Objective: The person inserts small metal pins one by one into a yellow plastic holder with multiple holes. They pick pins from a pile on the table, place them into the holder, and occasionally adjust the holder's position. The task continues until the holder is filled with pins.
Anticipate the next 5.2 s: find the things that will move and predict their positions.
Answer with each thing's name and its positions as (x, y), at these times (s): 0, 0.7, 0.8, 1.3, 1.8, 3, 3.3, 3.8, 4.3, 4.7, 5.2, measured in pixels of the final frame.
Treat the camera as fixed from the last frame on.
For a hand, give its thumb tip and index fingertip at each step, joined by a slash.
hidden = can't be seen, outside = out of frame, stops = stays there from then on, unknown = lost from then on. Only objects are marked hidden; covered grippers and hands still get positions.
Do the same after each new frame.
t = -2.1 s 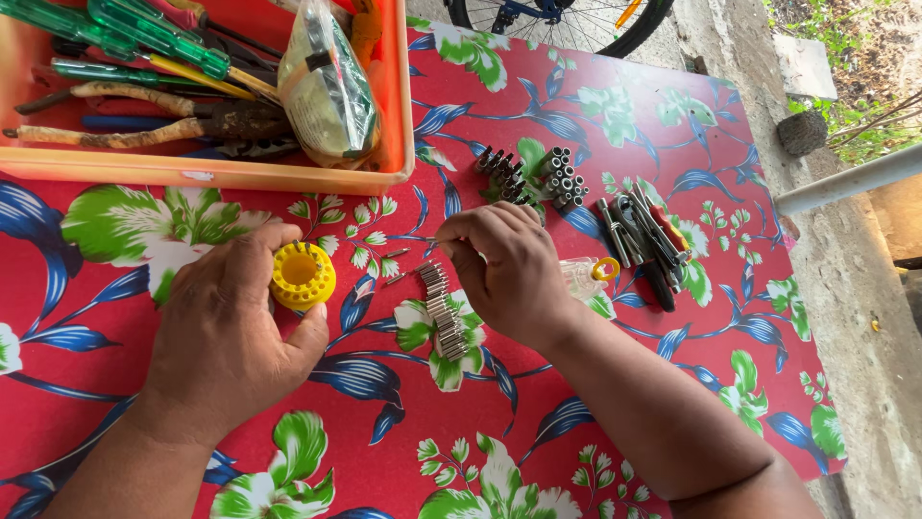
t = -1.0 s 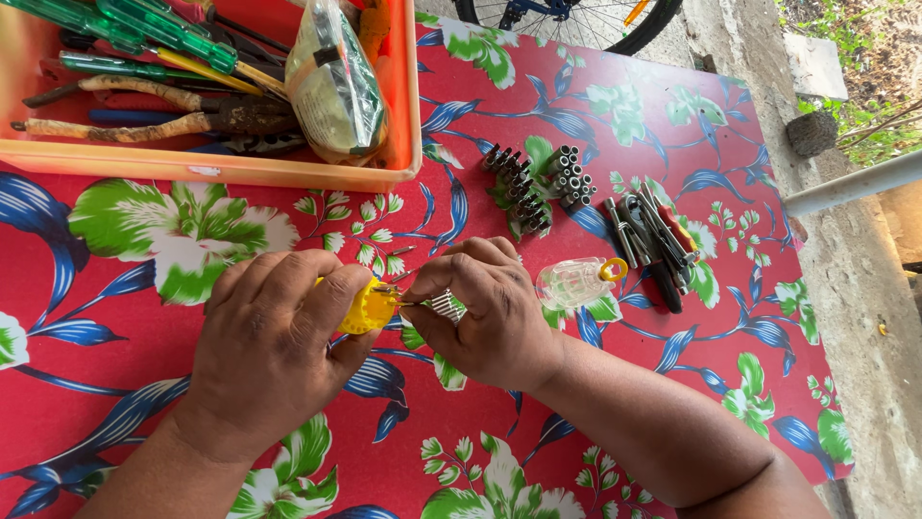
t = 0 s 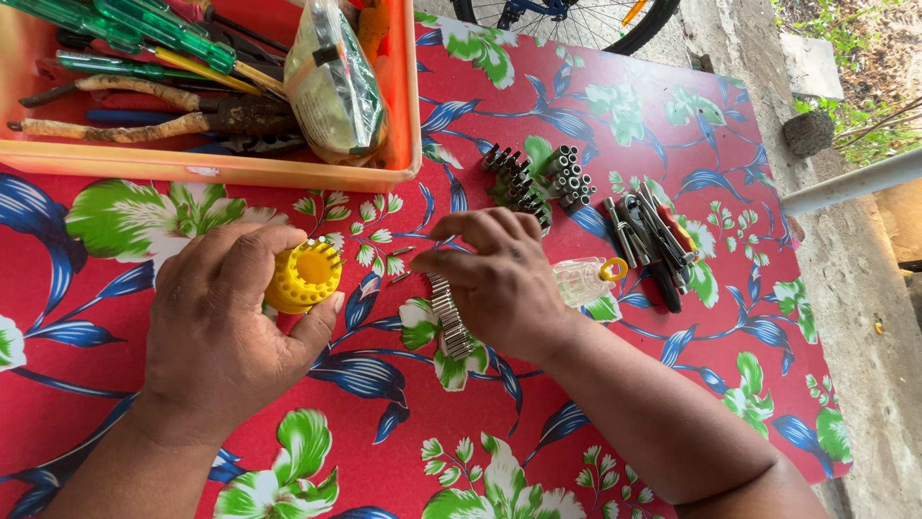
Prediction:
yellow plastic pin holder: (305, 275) (308, 276) (308, 278) (314, 280) (318, 281) (351, 299) (356, 299) (308, 281) stops
small metal pin: (401, 251) (401, 251) (401, 251) (390, 271) (390, 283) (384, 291) (386, 290) hidden hidden hidden hidden
left hand: (332, 302)/(293, 236) (333, 303)/(297, 238) (335, 303)/(296, 238) (337, 305)/(303, 239) (340, 309)/(306, 243) (358, 314)/(336, 269) (368, 319)/(345, 267) (337, 302)/(288, 247) (331, 303)/(287, 250) (330, 306)/(288, 250) (335, 311)/(292, 254)
right hand: (457, 268)/(413, 265) (451, 259)/(416, 238) (433, 262)/(409, 237) (405, 281)/(396, 268) (407, 289)/(402, 276) (393, 304)/(417, 274) (390, 307)/(416, 269) (453, 264)/(467, 244) (472, 336)/(440, 343) (446, 351)/(429, 354) (392, 364)/(378, 341)

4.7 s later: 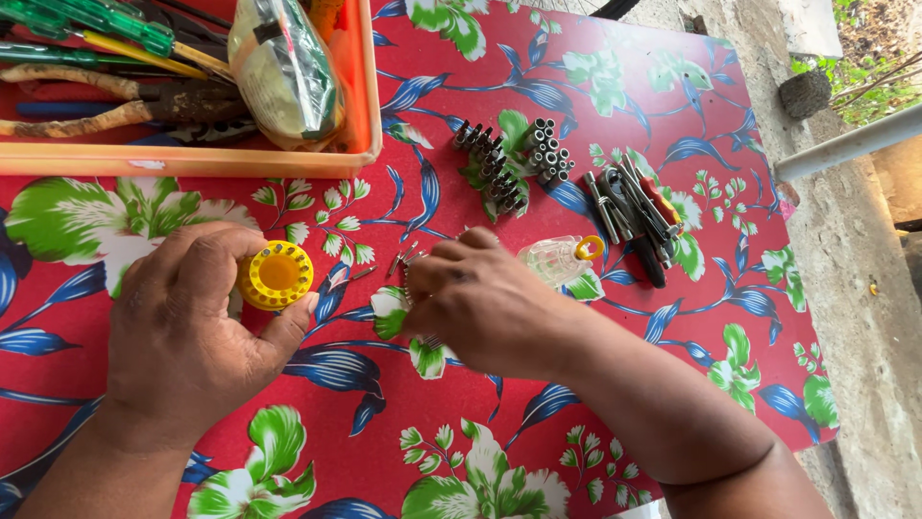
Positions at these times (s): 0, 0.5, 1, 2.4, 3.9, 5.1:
yellow plastic pin holder: (277, 275) (283, 273) (297, 284) (330, 309) (272, 292) (278, 296)
small metal pin: hidden (358, 338) (376, 287) (364, 303) hidden hidden
left hand: (308, 297)/(256, 241) (313, 302)/(262, 244) (325, 308)/(275, 255) (341, 321)/(317, 261) (293, 321)/(257, 254) (306, 324)/(259, 261)
right hand: (433, 338)/(415, 342) (376, 354)/(360, 331) (395, 296)/(396, 290) (370, 316)/(397, 283) (460, 224)/(458, 215) (451, 253)/(432, 243)

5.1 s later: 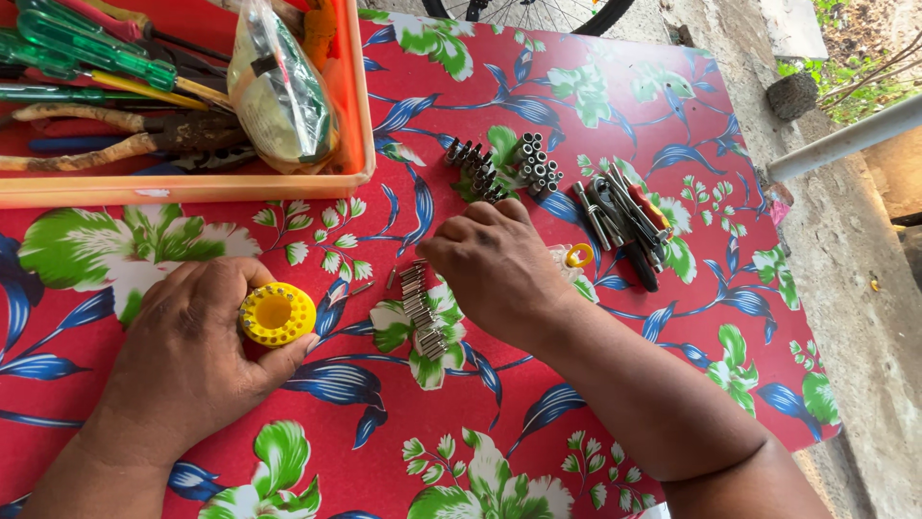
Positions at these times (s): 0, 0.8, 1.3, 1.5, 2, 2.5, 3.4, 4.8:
yellow plastic pin holder: (277, 314) (289, 314) (312, 318) (322, 320) (339, 321) (321, 306) (305, 300) (306, 306)
left hand: (304, 341)/(257, 281) (304, 347)/(275, 275) (322, 338)/(298, 283) (325, 342)/(309, 285) (333, 338)/(322, 288) (331, 329)/(295, 272) (311, 327)/(280, 266) (316, 334)/(282, 268)
right hand: (443, 267)/(425, 257) (413, 281)/(401, 276) (388, 322)/(393, 307) (385, 321)/(392, 297) (397, 315)/(402, 283) (416, 300)/(412, 280) (454, 321)/(456, 318) (385, 392)/(372, 378)

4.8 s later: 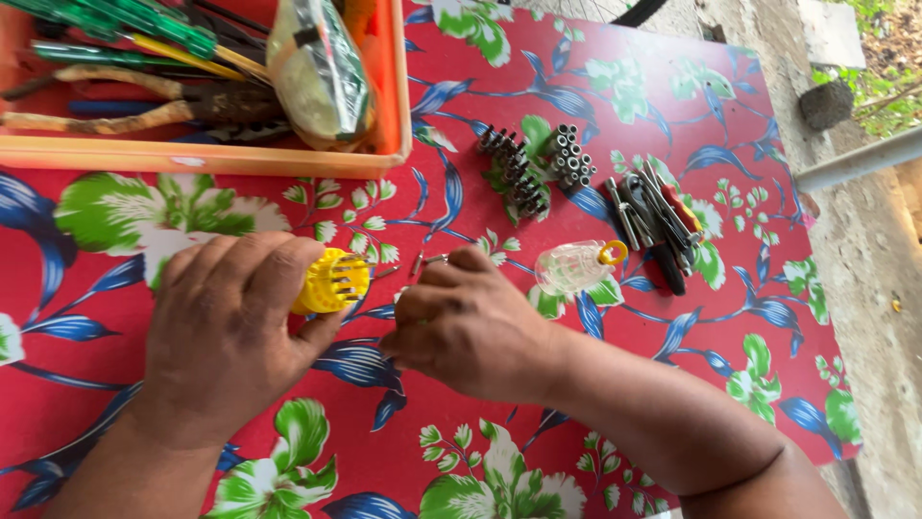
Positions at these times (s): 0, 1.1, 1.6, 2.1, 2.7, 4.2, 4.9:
yellow plastic pin holder: (331, 281) (353, 299) (364, 302) (302, 274) (303, 271) (305, 273) (333, 300)
small metal pin: hidden hidden hidden hidden hidden (430, 367) (383, 313)
left hand: (338, 311)/(311, 241) (357, 316)/(335, 264) (362, 313)/(343, 265) (325, 302)/(285, 242) (319, 301)/(288, 238) (323, 304)/(292, 237) (347, 324)/(327, 252)
right hand: (403, 372)/(391, 358) (408, 309)/(421, 281) (400, 316)/(418, 280) (459, 257)/(472, 239) (434, 311)/(432, 284) (428, 367)/(429, 351) (409, 322)/(409, 309)

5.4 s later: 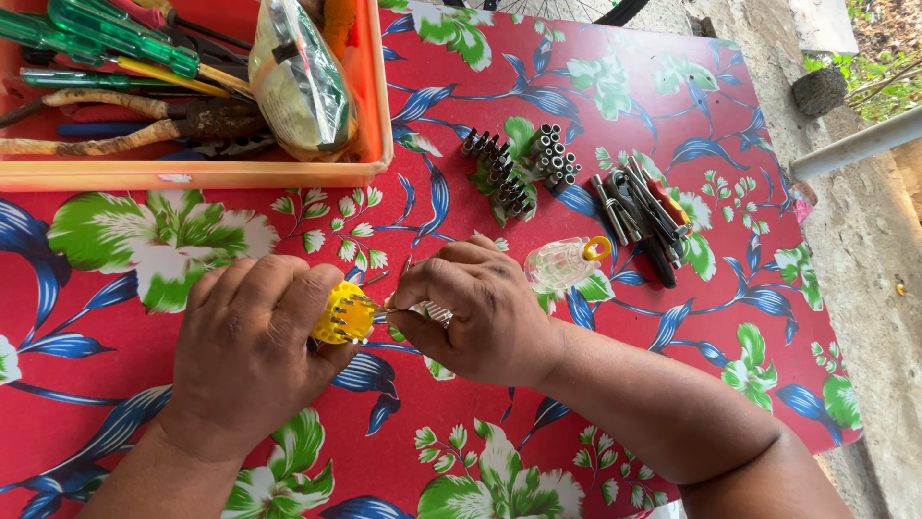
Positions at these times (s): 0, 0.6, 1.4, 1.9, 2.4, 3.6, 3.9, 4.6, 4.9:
yellow plastic pin holder: (344, 314) (353, 318) (313, 300) (328, 311) (345, 302) (324, 299) (340, 298) (334, 302) (349, 303)
small metal pin: (380, 313) (381, 319) hidden hidden hidden hidden (420, 305) (401, 285) (390, 305)
left hand: (350, 334)/(331, 271) (356, 330)/(341, 276) (321, 316)/(294, 257) (352, 318)/(334, 243) (330, 327)/(365, 275) (364, 312)/(304, 227) (374, 321)/(332, 237) (366, 320)/(328, 250) (368, 325)/(344, 258)
right hand: (394, 324)/(409, 305) (388, 328)/(397, 321) (399, 307)/(393, 285) (419, 339)/(373, 233) (432, 240)/(341, 282) (436, 263)/(426, 254) (439, 288)/(436, 291) (419, 277)/(405, 278) (407, 308)/(410, 300)

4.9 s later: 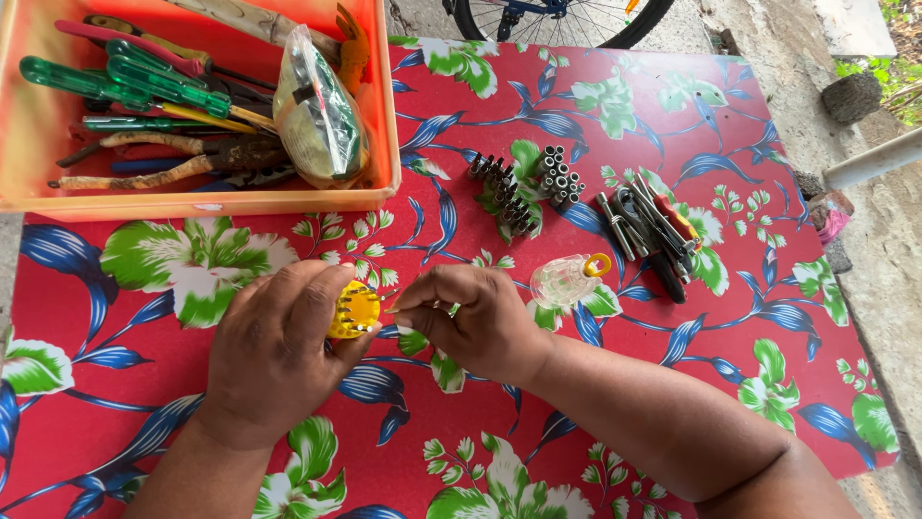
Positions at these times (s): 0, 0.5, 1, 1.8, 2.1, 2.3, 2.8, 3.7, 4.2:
yellow plastic pin holder: (353, 310) (366, 314) (309, 296) (295, 290) (298, 291) (301, 292) (317, 295) (356, 309) (364, 311)
small metal pin: (380, 296) (380, 296) (380, 296) (380, 296) (380, 296) (380, 296) (388, 301) (399, 311) (396, 316)
left hand: (372, 330)/(346, 269) (373, 324)/(358, 271) (350, 309)/(287, 250) (335, 307)/(252, 231) (339, 307)/(258, 232) (339, 309)/(263, 235) (354, 316)/(301, 243) (372, 321)/(343, 263) (374, 326)/(353, 263)
right hand: (406, 315)/(408, 307) (395, 327)/(411, 317) (450, 262)/(461, 249) (439, 272)/(413, 270) (410, 300)/(391, 289) (397, 318)/(379, 296) (402, 307)/(399, 297) (398, 320)/(414, 292) (396, 326)/(411, 294)

